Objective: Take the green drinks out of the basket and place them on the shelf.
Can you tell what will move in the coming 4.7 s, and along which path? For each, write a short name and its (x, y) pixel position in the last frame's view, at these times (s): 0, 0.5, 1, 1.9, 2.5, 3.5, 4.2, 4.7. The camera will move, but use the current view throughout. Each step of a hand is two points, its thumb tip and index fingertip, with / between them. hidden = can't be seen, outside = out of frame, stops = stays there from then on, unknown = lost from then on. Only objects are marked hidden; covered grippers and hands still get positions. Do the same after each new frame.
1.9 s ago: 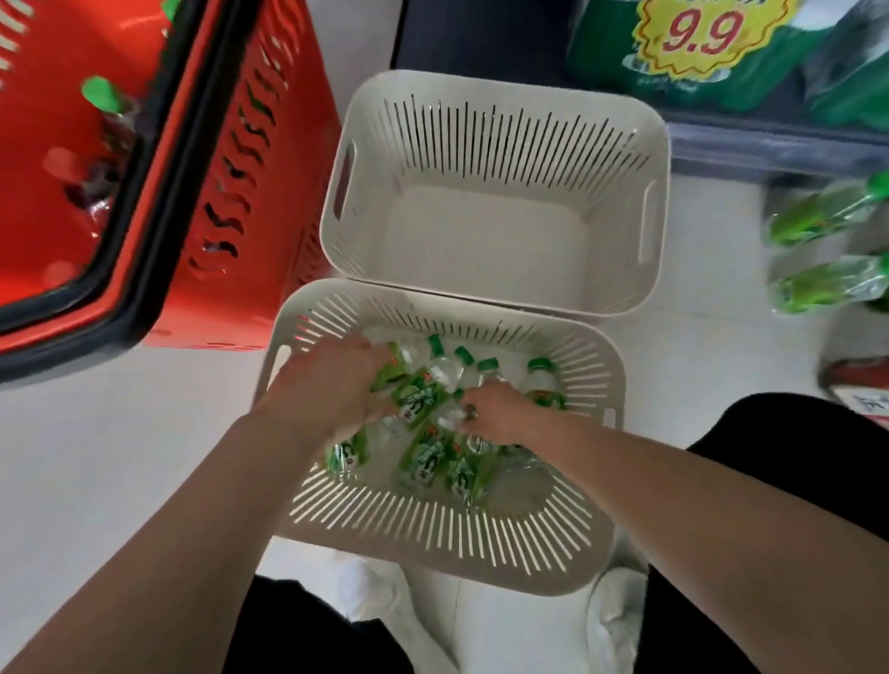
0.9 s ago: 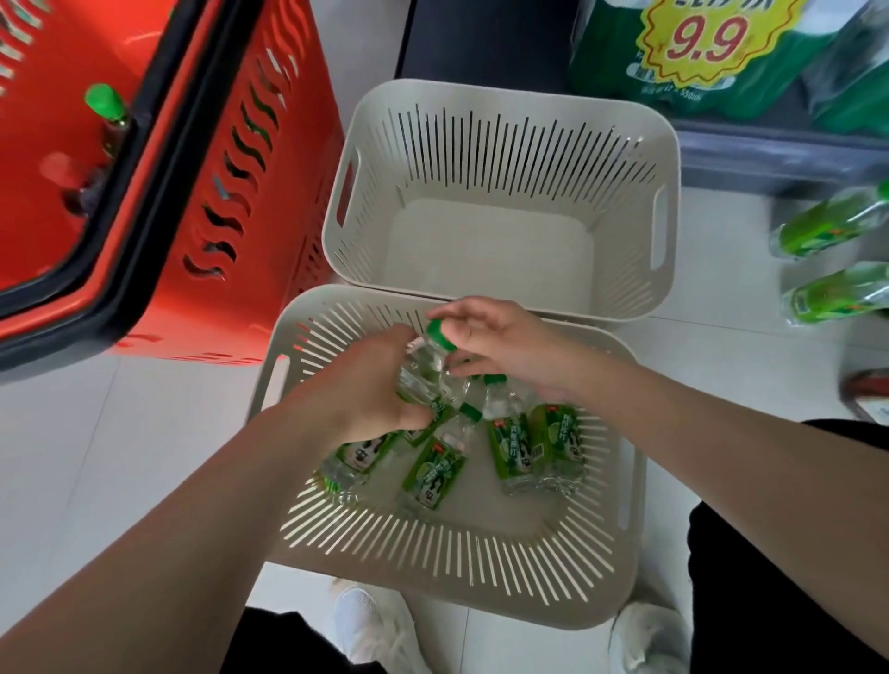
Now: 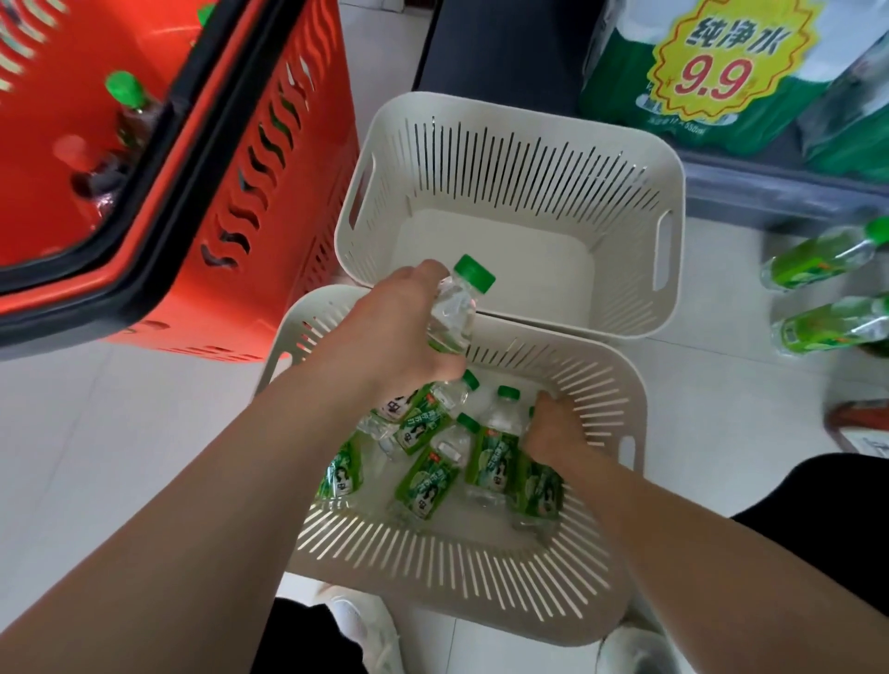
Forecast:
small green-label soda bottle: (449, 320) (453, 318) (453, 308) (399, 267) outside hidden hidden hidden
small green-label soda bottle: (538, 482) (535, 485) (532, 470) (482, 350) hidden hidden hidden hidden
left hand: (471, 360)/(454, 273) (469, 361)/(459, 270) (474, 355)/(459, 265) (428, 290)/(391, 190) (469, 1)/outside unknown
right hand: (532, 433)/(540, 405) (517, 425)/(529, 421) (507, 444)/(508, 419) (472, 304)/(480, 299) outside unknown

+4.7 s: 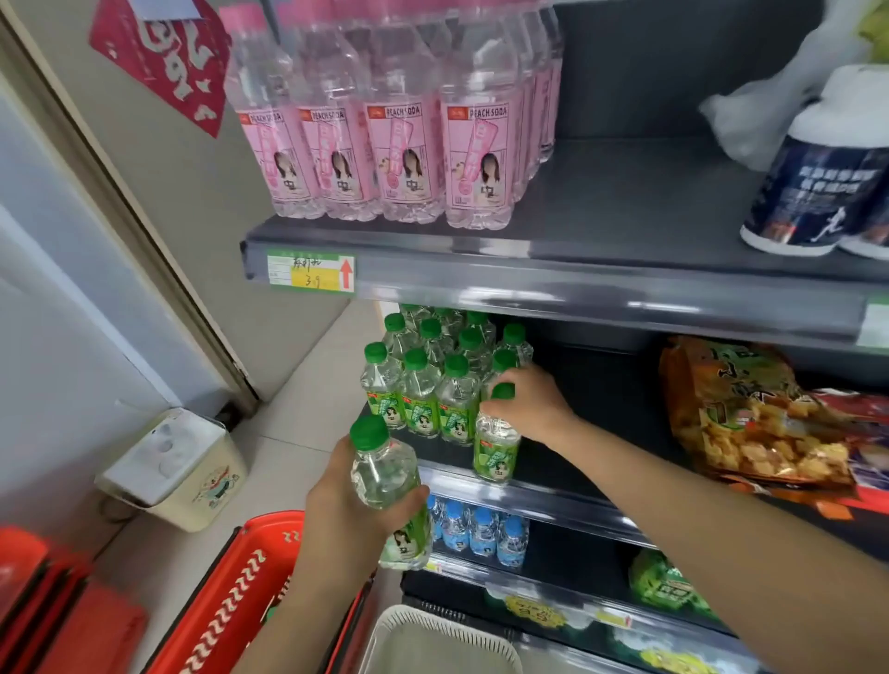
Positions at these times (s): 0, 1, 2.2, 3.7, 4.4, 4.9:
small green-label soda bottle: (390, 493) (423, 454) (506, 420) (497, 411) stops
small green-label soda bottle: (497, 436) (496, 421) (511, 363) (511, 363) (511, 363) hidden
left hand: (422, 496)/(389, 443) (454, 458)/(419, 411) (531, 430)/(485, 387) (517, 427)/(477, 432) (473, 508)/(459, 483) outside
right hand: (480, 403)/(489, 382) (490, 423)/(488, 370) (577, 424)/(584, 366) (579, 441)/(581, 389) (550, 483)/(552, 431) outside/(414, 617)

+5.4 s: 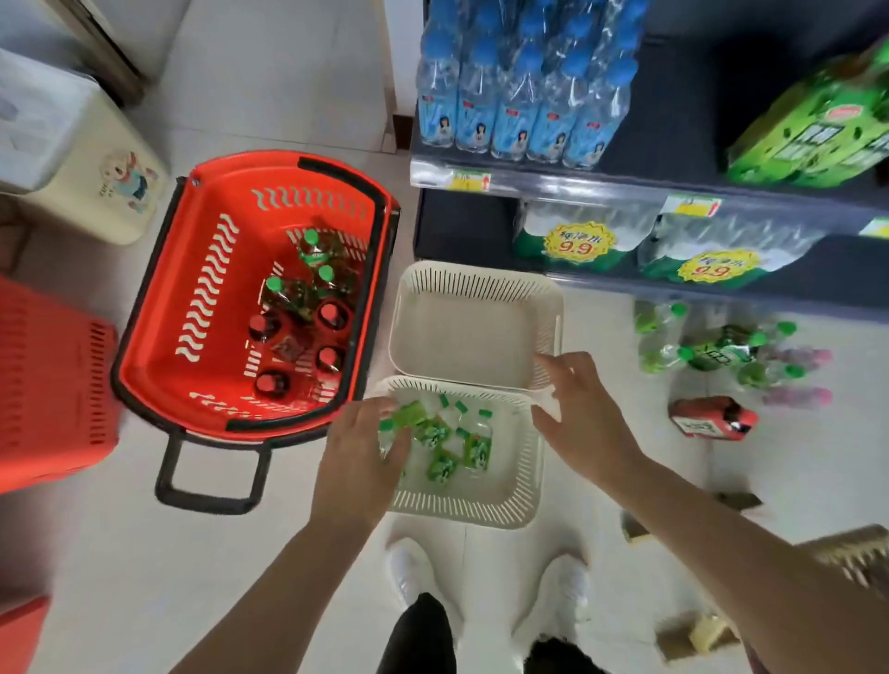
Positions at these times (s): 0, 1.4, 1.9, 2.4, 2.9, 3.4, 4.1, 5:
small green-label soda bottle: (478, 445) (477, 450) (469, 436) (481, 435) (508, 432) (499, 412) (560, 359) hidden
small green-label soda bottle: (444, 463) (444, 463) (444, 463) (444, 463) (467, 447) (449, 448) (457, 390) hidden
left hand: (406, 432)/(396, 406) (453, 439)/(447, 404) (468, 454)/(465, 394) (462, 462)/(461, 411) (457, 463)/(474, 436) (464, 454)/(481, 405) (479, 367)/(461, 302) unknown
right hand: (532, 405)/(532, 350) (462, 432)/(485, 415) (451, 427)/(467, 397) (462, 414)/(483, 384) (491, 408)/(515, 383) (480, 386)/(503, 359) (521, 318)/(565, 272) unknown

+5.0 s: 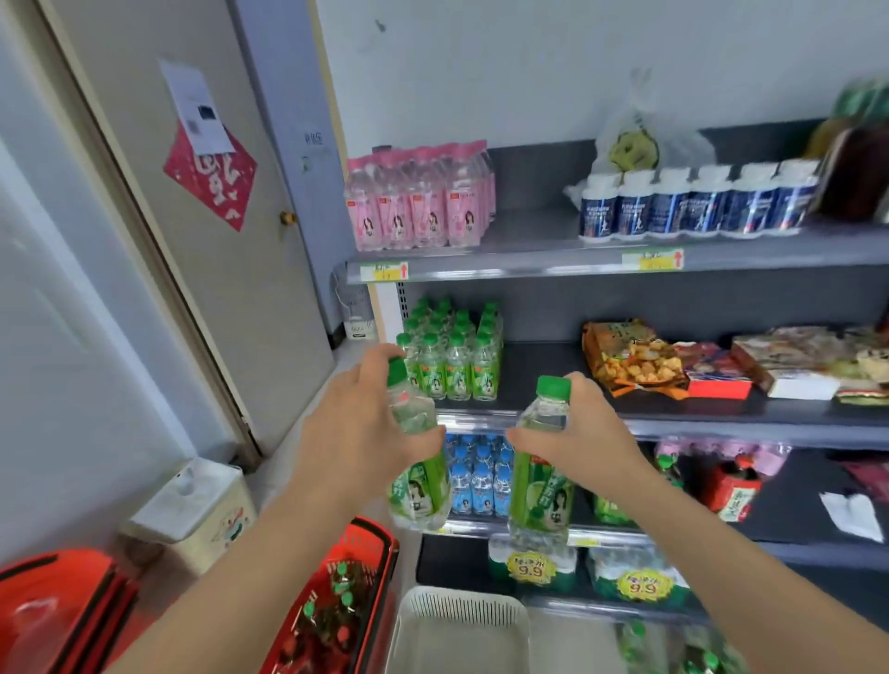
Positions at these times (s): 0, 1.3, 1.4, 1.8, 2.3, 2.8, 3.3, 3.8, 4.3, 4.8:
small green-label soda bottle: (543, 466) (512, 380) (520, 369) (523, 353) (521, 358) (516, 349) (516, 334) stops
small green-label soda bottle: (415, 456) (404, 373) (421, 366) (466, 369) (480, 369) (492, 363) (526, 365) (527, 367) (519, 367) (512, 363)
left hand: (449, 427)/(407, 347) (425, 368)/(393, 326) (439, 364)/(409, 323) (483, 371)/(457, 332) (495, 372)/(471, 333) (506, 366)/(485, 329) (541, 363)/(518, 333) (529, 381)/(524, 341) (519, 381)/(511, 346) (513, 396)/(508, 355)
right hand: (499, 433)/(548, 387) (493, 368)/(522, 353) (498, 357)/(530, 340) (505, 351)/(532, 331) (520, 374)/(529, 347) (518, 367)/(533, 343) (570, 376)/(569, 349) (567, 383)/(566, 356) (574, 386)/(571, 360) (560, 396)/(553, 371)

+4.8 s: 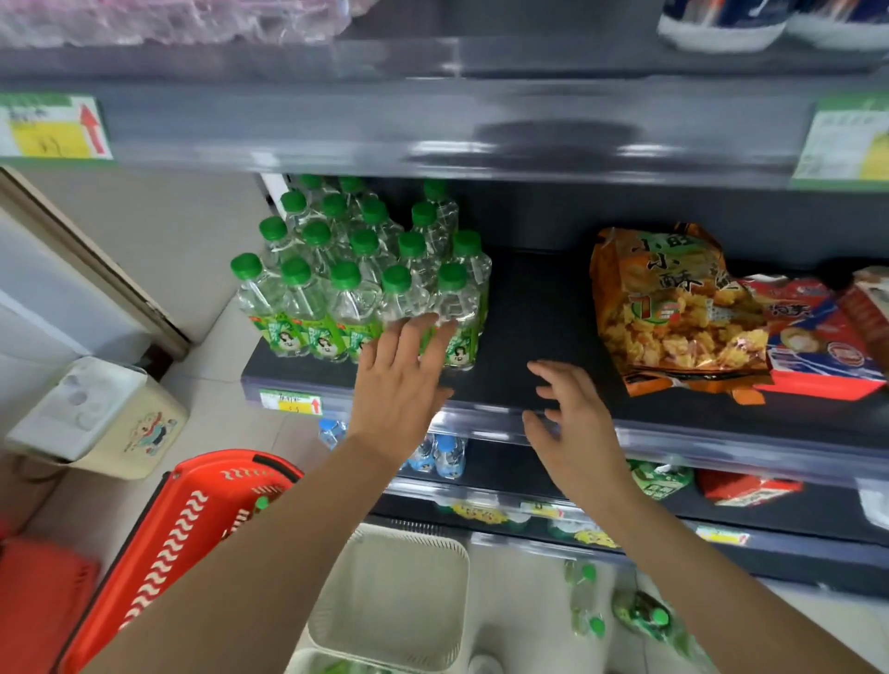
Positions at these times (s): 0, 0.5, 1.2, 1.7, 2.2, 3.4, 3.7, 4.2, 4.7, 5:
small green-label soda bottle: hidden outside outside outside outside outside (337, 644) (308, 662) outside outside
left hand: (445, 394)/(439, 324) (230, 582)/(219, 547) outside outside outside/(342, 649) outside (343, 663)/(342, 627) outside/(308, 641) outside outside
right hand: (528, 414)/(524, 362) (361, 542)/(360, 485) outside outside outside/(391, 660) outside outside outside outside outside

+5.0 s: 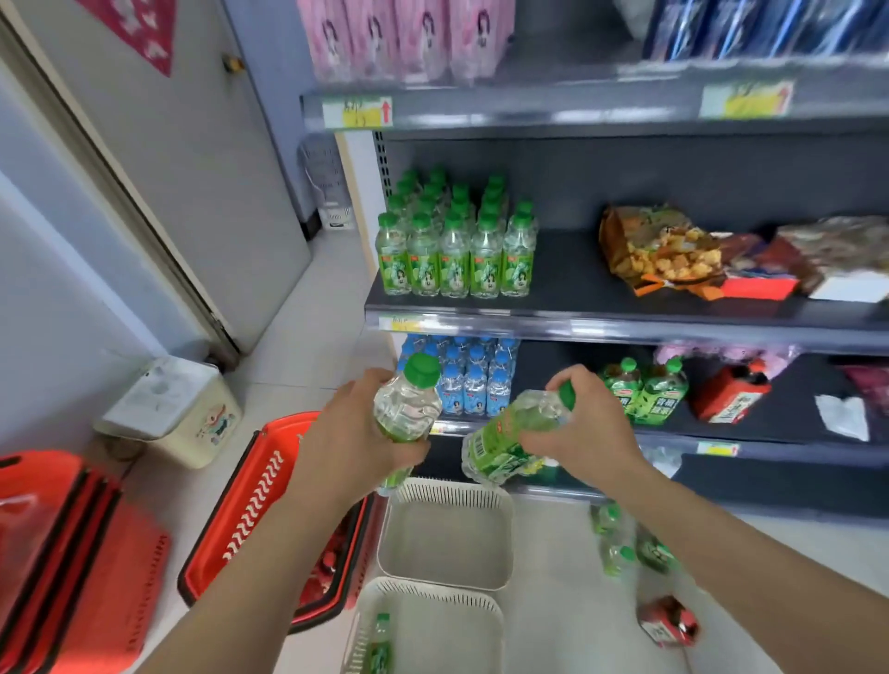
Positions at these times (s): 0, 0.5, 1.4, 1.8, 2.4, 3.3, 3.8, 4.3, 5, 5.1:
small green-label soda bottle: (514, 435) (575, 399) (523, 264) (535, 240) (525, 234) (519, 231) (519, 231) (535, 208) stops
small green-label soda bottle: (404, 417) (418, 370) (398, 282) (439, 254) (458, 258) (461, 253) (475, 251) (499, 256) (528, 269) (528, 268)
left hand: (426, 442)/(400, 384) (457, 392)/(407, 323) (433, 300)/(394, 246) (467, 263)/(426, 224) (485, 266)/(444, 235) (486, 262)/(447, 230) (500, 261)/(463, 228) (516, 271)/(499, 238) (536, 278)/(518, 244) (535, 275)/(519, 243)
right hand: (516, 434)/(546, 393) (539, 383)/(575, 324) (522, 279)/(561, 224) (520, 259)/(547, 219) (510, 256)/(528, 218) (508, 249)/(520, 212) (505, 248)/(518, 206) (546, 249)/(543, 217) (598, 253)/(596, 226) (599, 254)/(597, 227)

